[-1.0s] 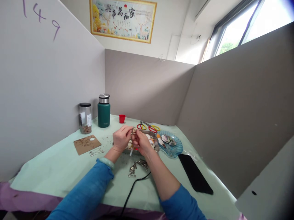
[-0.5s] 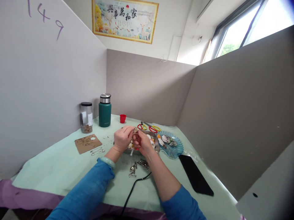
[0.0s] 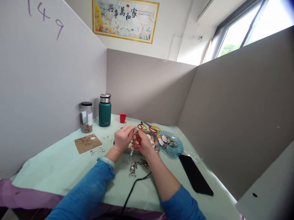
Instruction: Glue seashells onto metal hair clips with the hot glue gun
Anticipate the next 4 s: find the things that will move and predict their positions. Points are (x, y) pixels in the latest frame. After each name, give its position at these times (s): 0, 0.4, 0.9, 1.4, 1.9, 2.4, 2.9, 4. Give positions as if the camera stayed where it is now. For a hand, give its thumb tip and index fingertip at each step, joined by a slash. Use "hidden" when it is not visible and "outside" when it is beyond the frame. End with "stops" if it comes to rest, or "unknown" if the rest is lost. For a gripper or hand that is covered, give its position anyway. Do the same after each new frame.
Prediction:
right hand: (138, 129)/(136, 133) (140, 128)/(138, 132) (140, 130)/(138, 126) (140, 131)/(139, 126) (140, 132)/(139, 127) (139, 132)/(139, 127) (139, 132)/(139, 128) (140, 130)/(140, 131)

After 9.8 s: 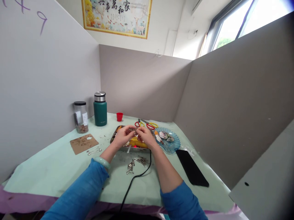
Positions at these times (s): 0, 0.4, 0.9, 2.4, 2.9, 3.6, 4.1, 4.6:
yellow hot glue gun: (136, 142) (136, 142) (136, 142) (143, 125) stops
metal hair clip with seashell: (136, 130) (136, 129) (134, 128) (125, 124) stops
left hand: (135, 132)/(136, 129) (135, 132)/(135, 129) (133, 129)/(133, 128) (126, 125)/(126, 123) stops
right hand: (136, 131)/(137, 133) (137, 130)/(138, 131) (137, 129)/(138, 131) (142, 129)/(144, 136) stops

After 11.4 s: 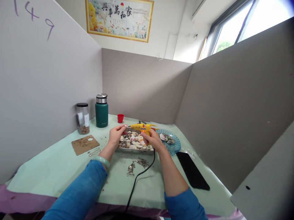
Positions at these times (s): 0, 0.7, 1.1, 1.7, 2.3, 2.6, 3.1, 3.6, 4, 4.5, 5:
yellow hot glue gun: (142, 128) (142, 128) (142, 128) (142, 128) (143, 128) (142, 128) (142, 128) (142, 128) (142, 128) (142, 129) (136, 143)
right hand: (141, 133)/(145, 139) (142, 133)/(145, 138) (141, 133)/(144, 139) (141, 133)/(144, 139) (141, 133)/(145, 139) (142, 133)/(145, 139) (142, 133)/(145, 139) (141, 133)/(145, 139) (142, 132)/(145, 138) (139, 134)/(142, 137) (138, 135)/(138, 132)

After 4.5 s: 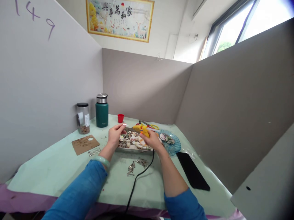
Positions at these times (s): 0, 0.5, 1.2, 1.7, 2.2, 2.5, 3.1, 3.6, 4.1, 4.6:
yellow hot glue gun: (142, 129) (136, 143) stops
metal hair clip with seashell: (125, 125) (131, 127) (137, 134) (137, 134) (138, 131) (138, 131) stops
left hand: (126, 125)/(126, 124) (131, 128)/(132, 127) (135, 134)/(137, 133) (136, 134)/(138, 132) (136, 134)/(136, 130) (137, 134)/(137, 131) (137, 135)/(135, 130) stops

